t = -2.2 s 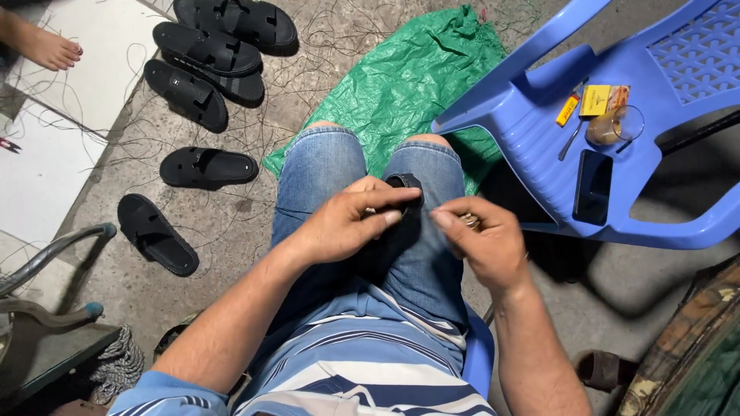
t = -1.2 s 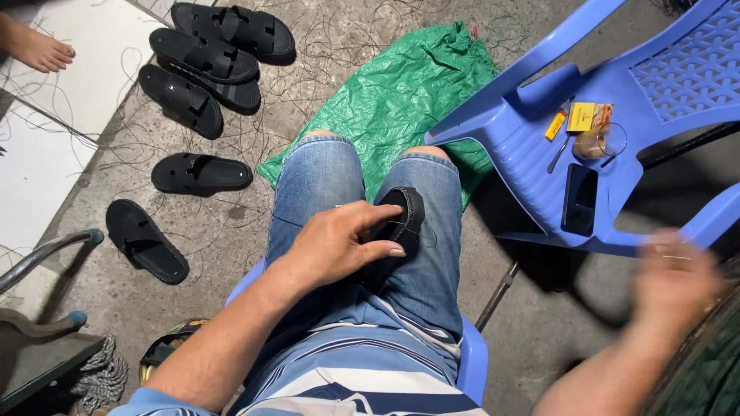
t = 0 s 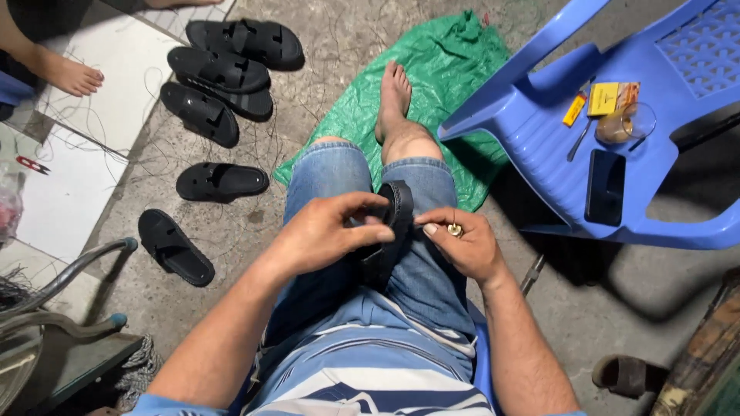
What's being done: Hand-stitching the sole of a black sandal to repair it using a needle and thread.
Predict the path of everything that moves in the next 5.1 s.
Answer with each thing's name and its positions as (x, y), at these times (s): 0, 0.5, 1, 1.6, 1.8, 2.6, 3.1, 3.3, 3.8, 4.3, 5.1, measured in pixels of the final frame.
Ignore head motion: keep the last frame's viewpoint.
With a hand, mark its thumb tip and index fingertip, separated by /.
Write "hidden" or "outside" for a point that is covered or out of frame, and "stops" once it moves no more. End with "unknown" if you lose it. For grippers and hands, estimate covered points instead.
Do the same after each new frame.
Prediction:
black sandal: (388, 229) (391, 226) (380, 234) (391, 226) (398, 219) (391, 238) (393, 233) (391, 233) (390, 213) (382, 234) (389, 231)
brass-handled stitching awl: (454, 230) (460, 243) (461, 212) (440, 208) (443, 207) (435, 211) (470, 216) (464, 216) (414, 234) (738, 252) (459, 225)
black sewing thread: (413, 224) (417, 243) (319, 207) (303, 214) (306, 216) (292, 212) (435, 211) (421, 211) (382, 227) (443, 221) (417, 219)
left hand: (385, 238)/(386, 203) (405, 250)/(412, 209) (241, 182)/(251, 156) (401, 221)/(404, 212) (414, 219)/(417, 208) (401, 214)/(412, 204) (399, 204)/(416, 190) (383, 214)/(404, 193) (381, 237)/(386, 183) (362, 222)/(374, 213) (388, 249)/(390, 211)
right hand: (426, 222)/(416, 211) (429, 243)/(422, 236) (453, 233)/(439, 209) (436, 228)/(416, 212) (441, 223)/(425, 209) (429, 226)/(415, 211) (467, 232)/(452, 198) (431, 216)/(430, 209) (392, 231)/(384, 220) outside (431, 222)/(425, 213)

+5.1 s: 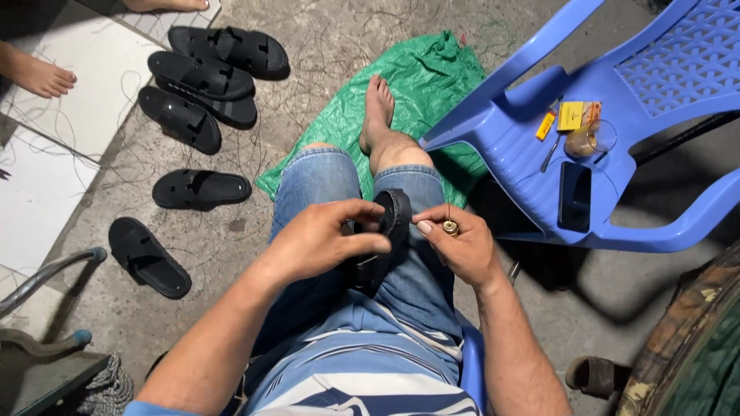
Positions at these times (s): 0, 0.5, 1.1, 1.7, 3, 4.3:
black sandal: (385, 233) (389, 219) (385, 237) (398, 214) (395, 239) (380, 237)
brass-handled stitching awl: (450, 228) (454, 233) (432, 212) (439, 211) (500, 213) hidden
black sewing thread: (410, 222) (415, 232) (290, 190) (312, 208) (445, 222) (383, 220)
left hand: (385, 250)/(386, 214) (411, 247)/(413, 230) (378, 234)/(383, 215) (413, 222)/(418, 214) (414, 218)/(431, 208) (348, 207)/(353, 206)
right hand: (423, 226)/(418, 217) (428, 234)/(426, 237) (429, 228)/(415, 217) (443, 225)/(424, 214) (499, 240)/(467, 211) unknown

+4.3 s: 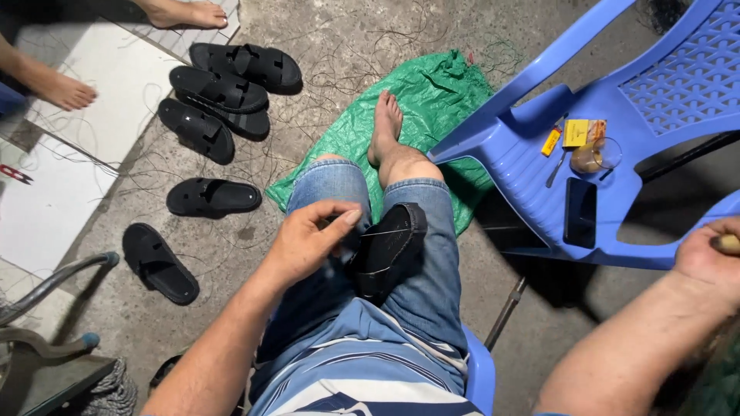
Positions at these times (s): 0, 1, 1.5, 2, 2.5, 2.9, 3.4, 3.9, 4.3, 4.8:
black sandal: (387, 248) (393, 251) (397, 252) (396, 252) (408, 233) (407, 261) (395, 267) (403, 260) (401, 253) (406, 254)
brass-handled stitching awl: hidden (469, 240) (460, 227) (465, 240) (459, 242) (463, 286) (454, 277) (444, 267) (446, 261) (452, 262)
black sewing thread: (391, 232) (425, 240) (423, 229) (426, 234) (460, 226) (317, 256) (329, 234) (309, 249) (316, 251) (321, 256)
left hand: (357, 219)/(361, 219) (372, 250)/(380, 249) (371, 256)/(381, 260) (396, 253)/(398, 223) (412, 253)/(408, 212) (413, 290)/(414, 256) (203, 174)/(209, 172) (406, 285)/(408, 264) (413, 271)/(415, 267) (427, 270)/(430, 265)

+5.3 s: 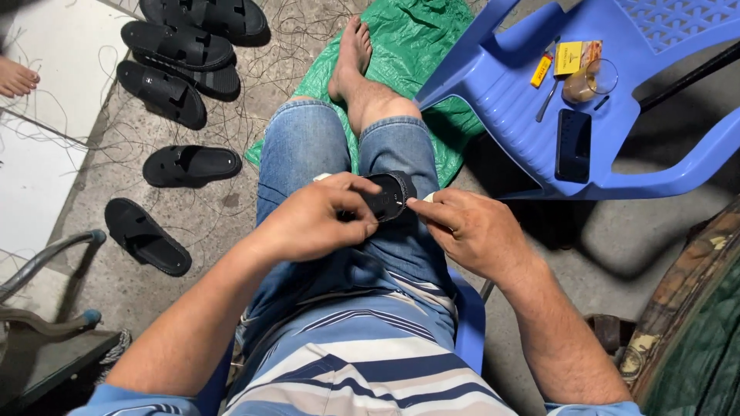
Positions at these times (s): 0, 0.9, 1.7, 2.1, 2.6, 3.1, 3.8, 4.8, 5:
black sandal: (386, 199) (384, 212) (375, 199) (370, 200) (370, 199) (364, 208) (368, 205) (365, 209) (372, 203)
brass-handled stitching awl: (428, 202) (456, 210) (434, 213) (430, 215) (417, 221) (708, 250) (437, 219) (430, 207) (418, 198)
black sewing thread: (277, 194) (424, 208) (400, 213) (380, 219) (377, 218) (424, 222) (395, 213) (291, 179) (269, 176)
left hand: (372, 225)/(372, 220) (395, 204)/(413, 187) (372, 230)/(371, 175) (363, 234)/(367, 182) (367, 223)/(370, 178) (345, 218)/(360, 213) (358, 244)/(371, 229) (163, 145)/(126, 119) (369, 218)/(372, 194)
right hand: (424, 219)/(408, 204) (460, 236)/(438, 195) (409, 212)/(408, 221) (406, 214)/(395, 215) (387, 215)/(382, 206) outside (414, 216)/(406, 211) (426, 230)/(406, 205) (419, 219)/(401, 204)

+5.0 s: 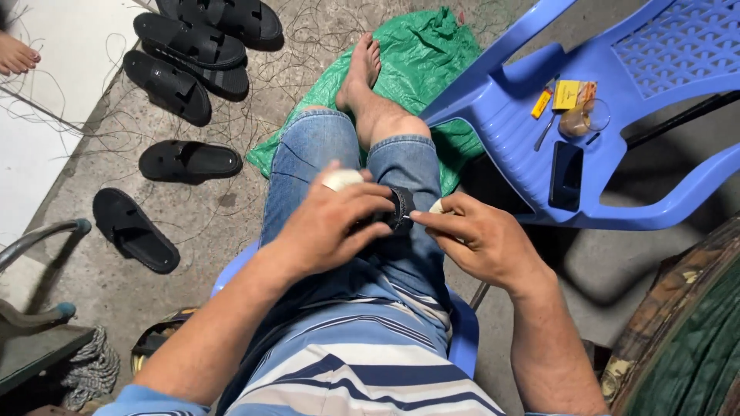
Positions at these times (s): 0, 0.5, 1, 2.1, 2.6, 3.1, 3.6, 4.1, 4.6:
brass-handled stitching awl: (435, 213) (438, 212) (438, 213) (465, 219) (410, 230) (464, 225) (513, 220) (456, 230) (444, 226)
black sewing thread: (295, 179) (308, 187) (286, 186) (304, 195) (385, 225) (430, 215) (446, 221) (417, 225) (445, 209)
left hand: (387, 228)/(392, 205) (411, 221)/(414, 213) (371, 230)/(370, 224) (396, 230)/(413, 196) (386, 229)/(388, 184) (359, 223)/(368, 219) (348, 262)/(361, 271) (394, 233)/(391, 212) (400, 238)/(391, 192)
right hand: (434, 233)/(418, 217) (437, 230)/(421, 213) (434, 229)/(423, 216) (436, 218)/(436, 211) (390, 234)/(387, 220) (683, 211)/(689, 200) (483, 231)/(481, 225) (424, 227)/(422, 222) (415, 218)/(416, 220)

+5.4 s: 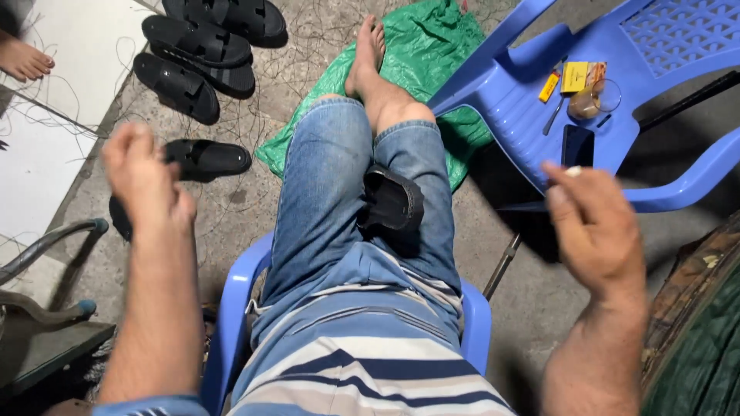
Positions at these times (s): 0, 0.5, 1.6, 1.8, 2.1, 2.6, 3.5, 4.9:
black sandal: (390, 208) (390, 195) (404, 193) (405, 185) (401, 190) (396, 197) (394, 201) (390, 204)
brass-handled stitching awl: (569, 176) (440, 212) (444, 206) (448, 207) (459, 218) (461, 225) (590, 222) (461, 210)
black sewing thread: (318, 191) (301, 202) (296, 199) (305, 195) (306, 198) (302, 203) (455, 222) (322, 186)
left hand: (146, 129)/(131, 123) (404, 223)/(403, 214) (392, 219)/(396, 219) (420, 213)/(429, 202) (416, 214)/(432, 201) (400, 231)/(414, 185) (378, 223)/(388, 220) (208, 136)/(191, 114)
right hand: (555, 195)/(547, 167) (444, 229)/(423, 213) (445, 224)/(432, 206) (445, 223)/(432, 208) (458, 249)/(438, 221) (434, 224)/(432, 223) (605, 229)/(605, 206) (462, 230)/(443, 204)

